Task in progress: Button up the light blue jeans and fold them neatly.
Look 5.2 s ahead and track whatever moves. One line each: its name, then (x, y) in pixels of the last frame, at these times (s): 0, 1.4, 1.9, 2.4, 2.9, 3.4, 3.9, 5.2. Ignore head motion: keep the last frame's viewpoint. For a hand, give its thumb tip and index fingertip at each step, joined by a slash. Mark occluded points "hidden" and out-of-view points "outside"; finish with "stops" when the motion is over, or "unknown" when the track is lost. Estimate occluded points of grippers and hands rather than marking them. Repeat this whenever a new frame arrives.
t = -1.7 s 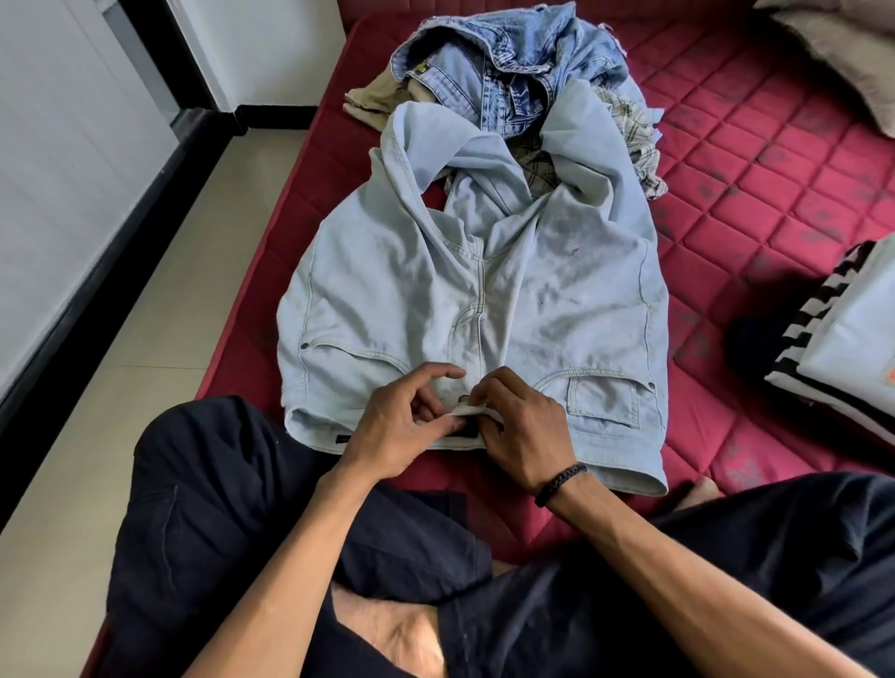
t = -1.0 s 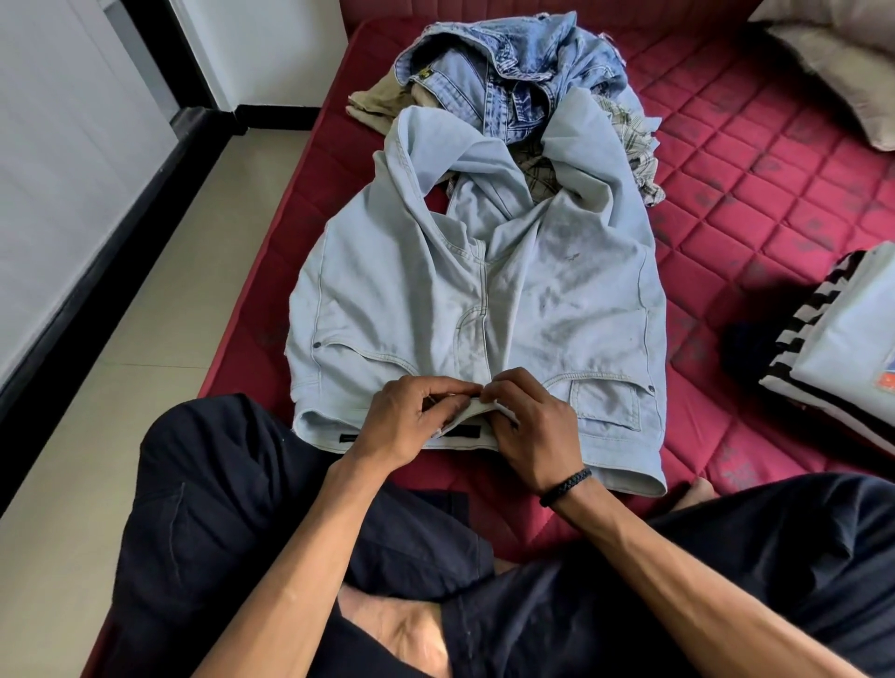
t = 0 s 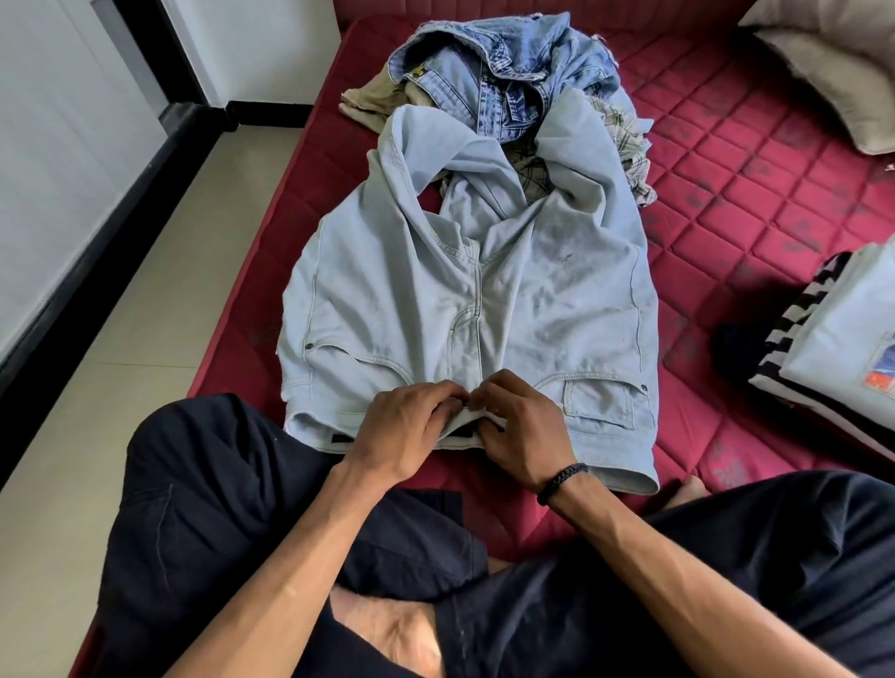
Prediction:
light blue jeans: (478, 301) (474, 283) (474, 283) (478, 293) (475, 277) (548, 56) outside outside
left hand: (459, 397)/(468, 396) (481, 303)/(447, 315) (487, 310)/(444, 316) (496, 343)/(459, 326) (336, 397)/(383, 353) unknown
right hand: (486, 422)/(470, 408) (469, 328)/(471, 323) (472, 352)/(466, 357) (494, 498)/(471, 407) (596, 389)/(570, 365) outside unknown

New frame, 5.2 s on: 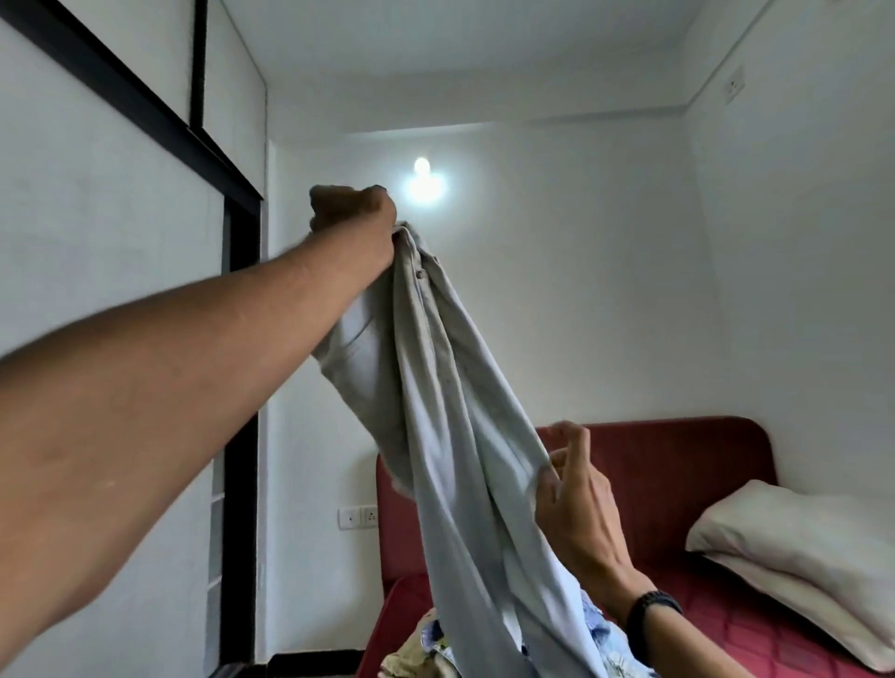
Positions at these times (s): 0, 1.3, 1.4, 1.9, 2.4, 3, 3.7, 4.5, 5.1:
light blue jeans: (461, 461) (500, 307) (488, 285) (505, 653) outside outside outside outside outside
left hand: (360, 209)/(354, 202) outside outside (444, 450)/(426, 461) outside outside outside outside outside
right hand: (549, 476)/(548, 440) outside/(539, 35) outside (562, 466)/(569, 499) outside outside outside outside outside

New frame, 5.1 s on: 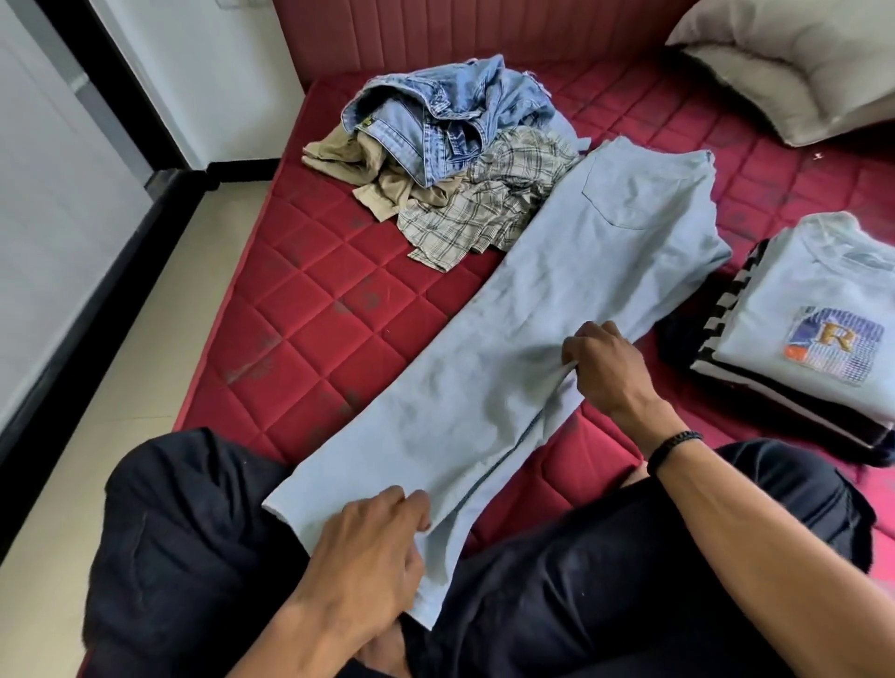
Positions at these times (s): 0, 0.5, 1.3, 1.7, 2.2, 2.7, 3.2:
light blue jeans: (517, 356) (545, 336) (533, 319) (422, 344) (324, 391) (367, 367) (376, 362)
left hand: (421, 537)/(433, 515) (393, 461)/(364, 430) (320, 384)/(365, 433) (128, 438)/(160, 435) (65, 515)/(106, 490) (87, 538)/(102, 513) (116, 517)/(137, 541)
right hand: (600, 370)/(571, 363) (567, 434)/(526, 399) (439, 472)/(416, 455) (129, 555)/(134, 491) outside/(57, 464) (96, 478)/(65, 447) (447, 411)/(417, 398)

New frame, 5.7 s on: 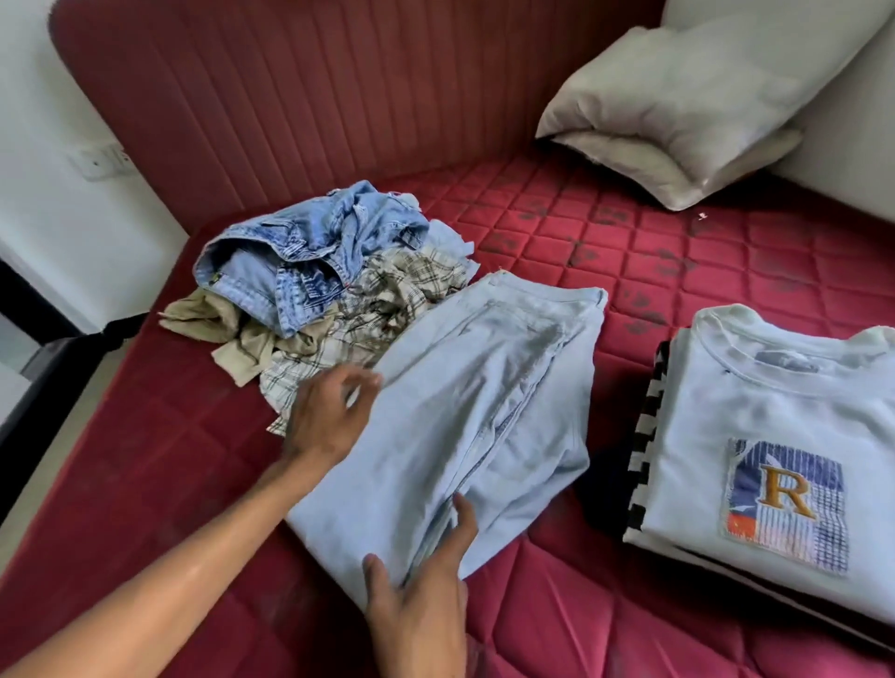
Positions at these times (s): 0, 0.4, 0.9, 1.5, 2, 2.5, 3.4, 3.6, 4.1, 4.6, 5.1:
light blue jeans: (454, 419) (465, 417) (321, 553) (331, 548) (415, 546) (405, 552) (398, 522) (403, 512) (421, 528) (479, 398) (548, 295)
left hand: (381, 375)/(371, 389) (324, 492)/(300, 503) outside/(6, 671) (189, 436)/(196, 424) (344, 407)/(337, 412) (366, 493)/(354, 440) (261, 493)/(250, 464) (271, 498)/(235, 493) (265, 476)/(234, 462) (331, 499)/(414, 558) (447, 296)/(423, 274)
right hand: (373, 565)/(449, 492) (399, 632)/(396, 584) outside (322, 485)/(336, 520) (441, 454)/(448, 480) (425, 442)/(447, 466) (362, 518)/(393, 482) (379, 522)/(406, 480) (234, 395)/(273, 441) (434, 406)/(404, 392) (626, 279)/(610, 237)

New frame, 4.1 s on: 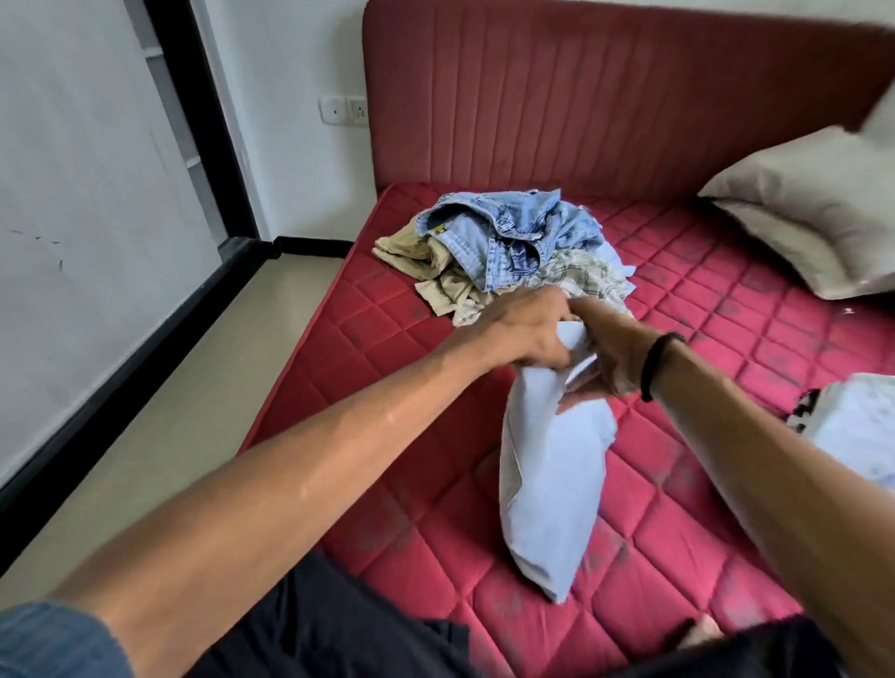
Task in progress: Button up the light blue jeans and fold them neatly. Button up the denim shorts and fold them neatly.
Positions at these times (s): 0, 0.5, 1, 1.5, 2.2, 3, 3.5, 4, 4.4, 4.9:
light blue jeans: (557, 461) (635, 380) (697, 326) (648, 423) (679, 401) stops
acid-wash denim shorts: (510, 231) (510, 231) (510, 231) (510, 231) (510, 231) (510, 231) (510, 231) (468, 195) (543, 184) (424, 350)
plaid shirt: (571, 277) (571, 277) (571, 277) (571, 277) (554, 275) (472, 252) (450, 291) stops
pale blue shirt: (613, 261) (613, 261) (613, 261) (613, 261) (613, 261) (533, 274) (524, 278) stops
left hand: (562, 361)/(545, 347) (590, 390)/(620, 448) (681, 295)/(647, 278) (621, 358)/(591, 354) (519, 336)/(523, 315) (434, 304)/(427, 277) (452, 321)/(434, 295) (418, 300)/(375, 263) (462, 206)/(443, 198) (502, 201)/(492, 198)
right hand: (545, 311)/(545, 348) (727, 341)/(704, 331) (820, 318)/(811, 290) (697, 424)/(708, 420) (578, 334)/(598, 320) (511, 300)/(529, 305) (451, 252)/(429, 221) (502, 196)/(505, 190) outside (542, 222)/(523, 135)

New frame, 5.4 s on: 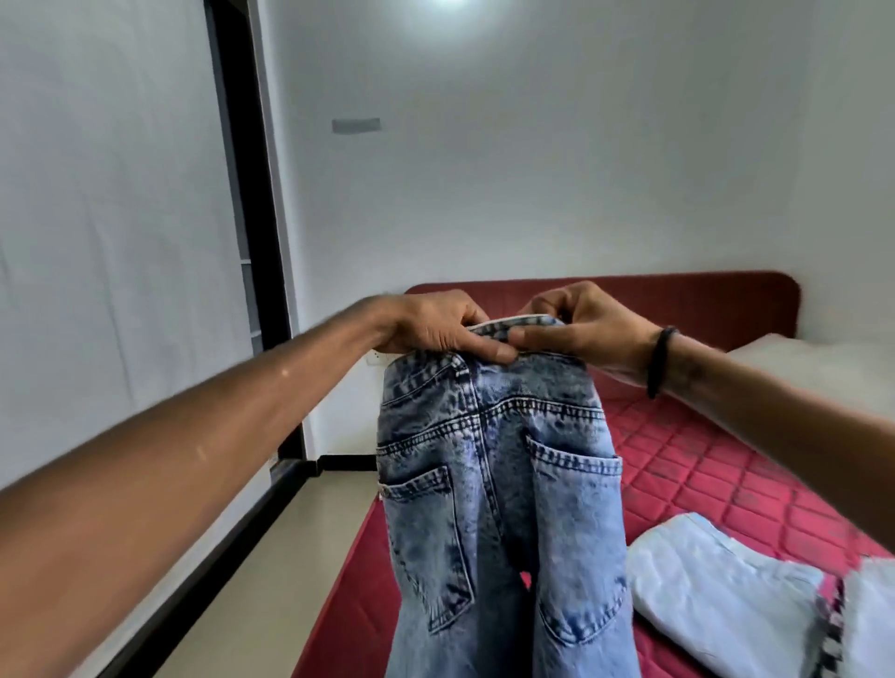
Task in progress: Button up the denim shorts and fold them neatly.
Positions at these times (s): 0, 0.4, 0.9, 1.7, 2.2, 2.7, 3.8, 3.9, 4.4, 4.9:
acid-wash denim shorts: (501, 496) (530, 517) (517, 472) (500, 433) (512, 653) (508, 648) (513, 661) stops
left hand: (511, 364)/(493, 369) (435, 392)/(410, 384) (381, 344)/(348, 338) (359, 430)/(363, 424) outside outside outside outside outside outside
right hand: (509, 337)/(550, 344) (615, 448)/(620, 432) (685, 366)/(712, 371) (664, 415)/(667, 415) outside (630, 667)/(623, 670) outside outside outside outside

